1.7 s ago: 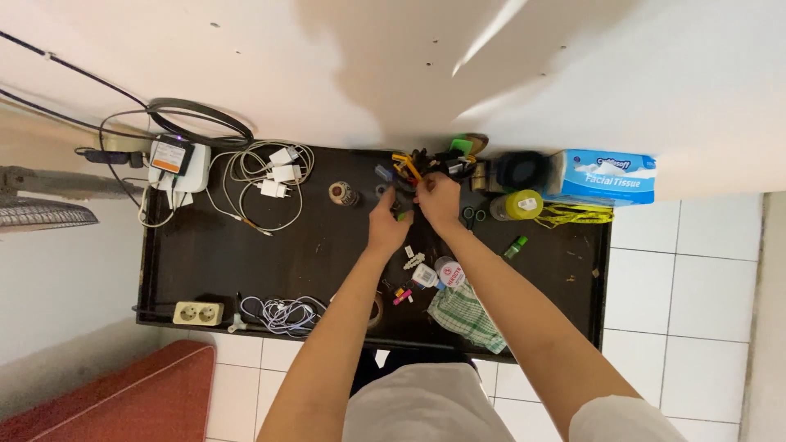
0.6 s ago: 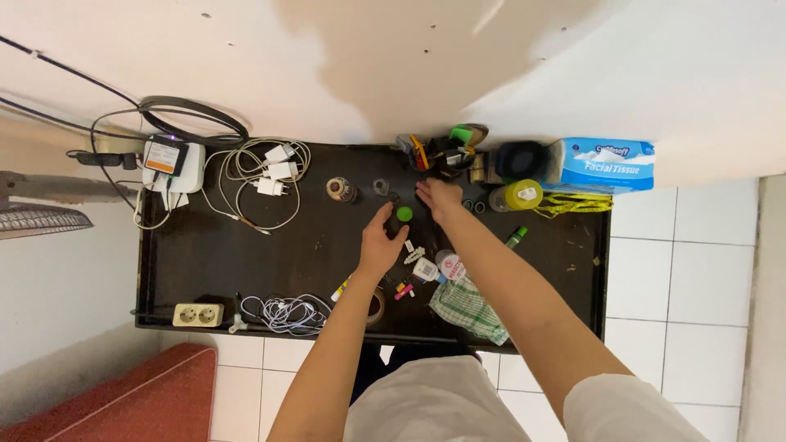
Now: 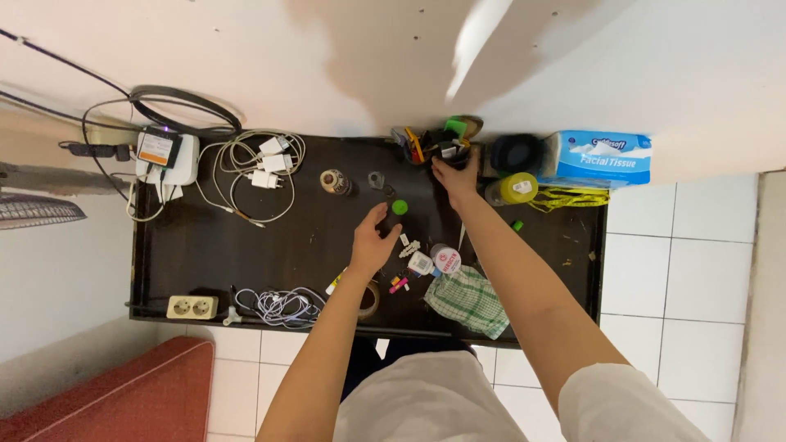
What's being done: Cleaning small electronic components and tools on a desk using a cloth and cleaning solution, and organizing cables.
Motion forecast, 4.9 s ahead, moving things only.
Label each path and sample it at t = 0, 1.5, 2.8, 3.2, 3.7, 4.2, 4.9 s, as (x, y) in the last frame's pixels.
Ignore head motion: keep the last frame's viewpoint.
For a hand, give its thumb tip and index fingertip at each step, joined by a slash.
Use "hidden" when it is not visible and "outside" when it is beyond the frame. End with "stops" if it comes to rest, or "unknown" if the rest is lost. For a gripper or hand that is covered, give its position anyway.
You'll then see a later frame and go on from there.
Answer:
powder bottle with white and red lid: (446, 258) (432, 220) (423, 220) stops
brown tape roll: (367, 298) (359, 281) (323, 254) stops
yellow and white glue stick: (335, 282) hidden (333, 282) (351, 279) (368, 282) (368, 278) (380, 274)
pink flash drive: (398, 285) (398, 285) (392, 288) (405, 270) (413, 285) hidden hidden
small orange USB adapter: (395, 280) (395, 280) (395, 280) (403, 274) (411, 267) (415, 275) (408, 266)
left hand: (400, 224)/(384, 204) (373, 296)/(352, 263) (347, 295)/(342, 273) (372, 283)/(371, 282) (360, 261)/(368, 270) (382, 285)/(372, 271) (391, 270)/(390, 270)
right hand: (431, 156)/(474, 148) (430, 228)/(430, 196) (396, 294)/(393, 275) (399, 270)/(403, 265) (415, 263)/(406, 259) (417, 263)/(413, 266) (408, 287)/(411, 280)

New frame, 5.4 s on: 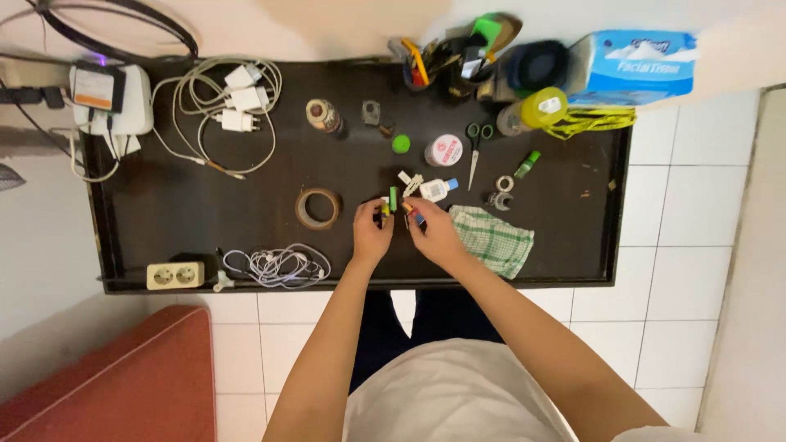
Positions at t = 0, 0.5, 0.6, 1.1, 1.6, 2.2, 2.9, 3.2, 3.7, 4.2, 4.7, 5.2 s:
pen holder cup with pens and yellow cutter: (418, 69) (415, 70) (415, 70) (407, 84) (382, 175) (351, 233) (357, 242) (358, 236) (353, 238) (351, 224) (341, 204) (341, 207)
yellow and white glue stick: (386, 207) (346, 210) stops
small red and blue card with white back: (418, 219) (415, 217) (415, 217) (415, 217) (415, 217) hidden hidden hidden (411, 218) (385, 156) (393, 81) (403, 77)
left hand: (389, 216)/(382, 202) (405, 166)/(402, 155) (405, 170)/(402, 159) (392, 180)/(388, 171) (411, 188)/(390, 155) (374, 242)/(342, 216) (378, 242)/(347, 217) (375, 240)/(343, 216) (376, 241)/(342, 218) (376, 228)/(342, 203) (368, 209)/(332, 186) (368, 207)/(333, 183)
right hand: (411, 218)/(404, 200) (417, 112)/(416, 96) (421, 107)/(419, 90) (412, 105)/(413, 98) (405, 188)/(400, 180) (407, 230)/(408, 219) (372, 243)/(367, 241) (398, 227)/(392, 224) (416, 222)/(418, 216) (389, 170)/(391, 157) (397, 71)/(396, 78) (409, 75)/(410, 75)

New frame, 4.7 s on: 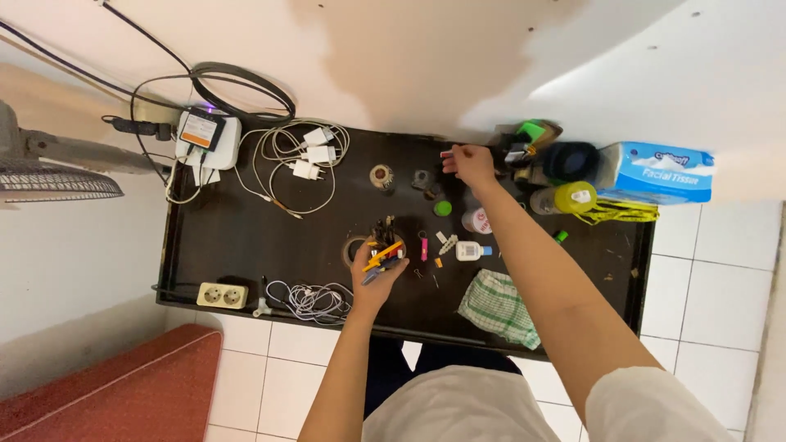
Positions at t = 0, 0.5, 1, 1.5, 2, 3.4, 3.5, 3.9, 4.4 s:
pen holder cup with pens and yellow cutter: (386, 252) (385, 253) (388, 254) (386, 260) (394, 279) (394, 279) (392, 279) (375, 287) (374, 297)
pink flash drive: (424, 248) (424, 248) (424, 248) (424, 248) (426, 243) (410, 267) (408, 267) (389, 273) (388, 287)
small green stick-shaped gadget: hidden hidden hidden hidden hidden (404, 265) (403, 265) (384, 272) (383, 286)
left hand: (411, 260)/(381, 235) (411, 258)/(383, 232) (412, 259)/(384, 233) (410, 265)/(382, 239) (415, 283)/(387, 260) (411, 277)/(385, 254) (414, 281)/(389, 256) (403, 290)/(371, 263) (403, 304)/(370, 277)
right hand: (451, 147)/(449, 152) (457, 149)/(458, 149) (448, 159)/(447, 153) (454, 174)/(458, 158) (419, 249)/(419, 234) (412, 272)/(411, 258) (409, 276)/(410, 261) (450, 248)/(438, 241) (433, 264)/(433, 257)

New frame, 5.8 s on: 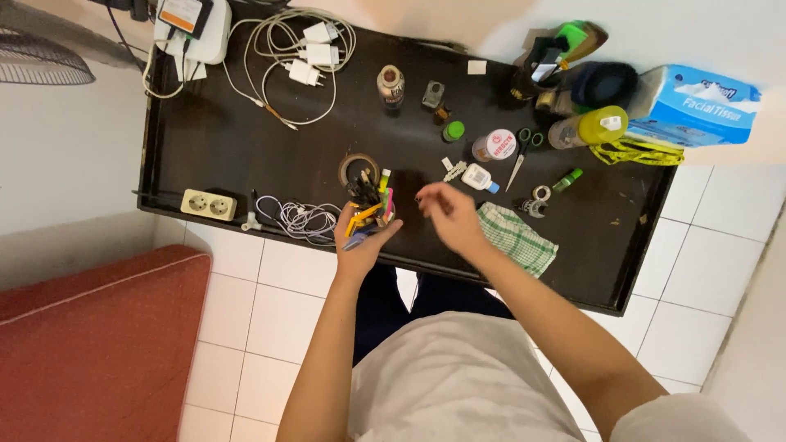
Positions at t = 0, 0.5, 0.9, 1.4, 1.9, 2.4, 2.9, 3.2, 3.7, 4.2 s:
pen holder cup with pens and yellow cutter: (370, 215) (367, 227) (373, 220) (379, 210) (382, 201) (384, 209) (383, 207) (385, 205) (380, 205) (369, 207)
pink flash drive: (389, 201) (386, 216) (396, 206) (402, 192) (404, 183) (403, 190) (406, 185) (409, 184) (402, 184) (387, 190)
small green stick-shaped gadget: (384, 200) (381, 214) (391, 205) (397, 194) (399, 183) (398, 190) (401, 185) (404, 184) (397, 183) hidden
small white USB adapter: (447, 163) (435, 174) (400, 215) (400, 207) (400, 199) (402, 206) hidden hidden hidden (387, 206)
white plastic clip: (454, 171) (454, 171) (454, 171) (454, 171) (446, 183) (439, 179) (402, 207) hidden hidden hidden
left hand: (398, 222)/(369, 191) (396, 236)/(367, 209) (401, 227)/(371, 195) (406, 216)/(383, 188) (408, 209)/(376, 176) (409, 216)/(379, 186) (410, 211)/(382, 180) (406, 214)/(387, 189) (409, 212)/(381, 187) (405, 216)/(364, 192)
right hand: (429, 202)/(418, 196) (440, 184)/(431, 179) (398, 211)/(405, 203) (394, 210)/(399, 205) (456, 180)/(453, 165) (442, 187)/(445, 183) (407, 211)/(407, 201) (388, 218)/(381, 212) (409, 205)/(396, 203) (432, 212)/(434, 203)

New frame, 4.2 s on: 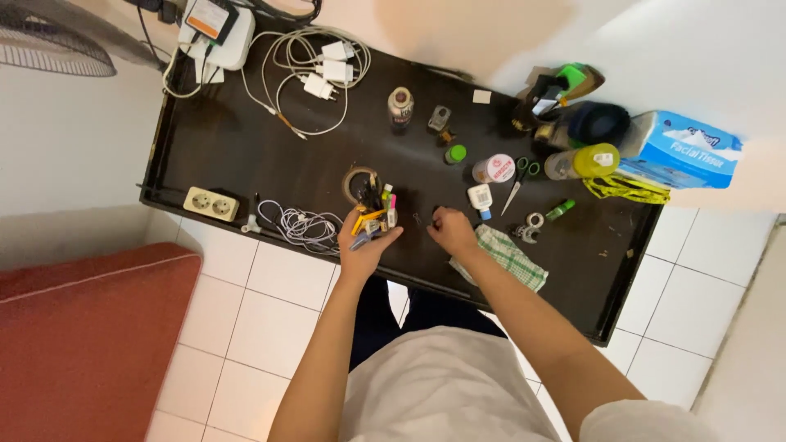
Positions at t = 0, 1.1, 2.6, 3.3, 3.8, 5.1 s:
pink flash drive: (393, 203) (410, 193) (383, 203) (405, 192) stops
small black binder clip: (416, 217) hidden (415, 204) (391, 225) (391, 227) (396, 231)
small metal pin: (434, 223) (401, 225) hidden hidden hidden hidden
left hand: (408, 229)/(370, 202) (405, 223)/(385, 191) (403, 229)/(358, 204) (409, 229)/(385, 198) (408, 229)/(387, 193) (405, 226)/(380, 194)
right hand: (432, 229)/(435, 220) (406, 228)/(397, 227) (415, 209)/(416, 205) (394, 224)/(389, 219) (394, 230)/(394, 223) (401, 236)/(397, 224)

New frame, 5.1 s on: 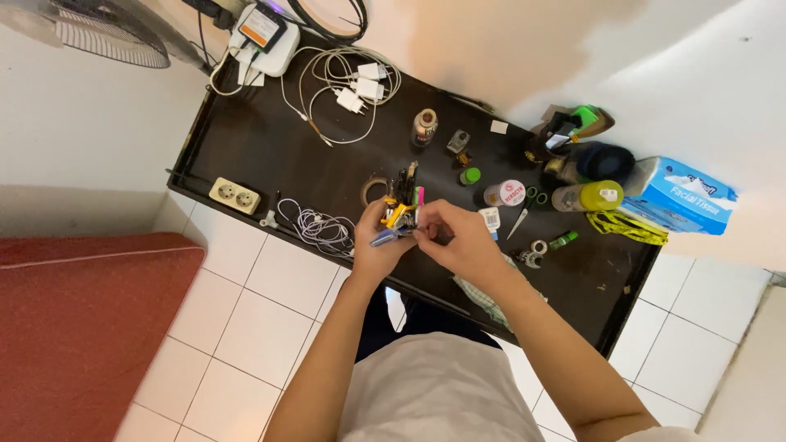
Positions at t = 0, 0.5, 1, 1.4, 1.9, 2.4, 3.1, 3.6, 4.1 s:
pen holder cup with pens and yellow cutter: (400, 215) (410, 211) (438, 198) (509, 158) (542, 132) (552, 135) (542, 165) (504, 143) (509, 134)
powder bottle with white and red lid: (507, 193) (507, 193) (507, 193) (507, 193) (507, 193) (507, 193) (489, 196) (460, 195) (456, 195)
pink flash drive: (420, 195) (432, 192) (461, 182) (532, 159) (553, 139) (564, 144) (548, 177) (508, 154) (513, 144)
small white USB adapter: hidden hidden (459, 204) (521, 174) (535, 150) (544, 150) (531, 178) (494, 152) (501, 142)
left hand: (419, 231)/(399, 198) (421, 229)/(404, 198) (460, 222)/(426, 179) (507, 190)/(493, 141) (519, 163)/(501, 122) (511, 213)/(500, 166) (491, 210)/(493, 182) (467, 208)/(462, 180) (461, 211)/(457, 182)
right hand: (417, 237)/(416, 224) (422, 235)/(417, 235) (476, 219)/(471, 181) (498, 189)/(505, 157) (515, 166)/(530, 149) (527, 159)/(546, 151) (519, 185)/(543, 168) (481, 158)/(505, 150) (486, 144)/(512, 140)

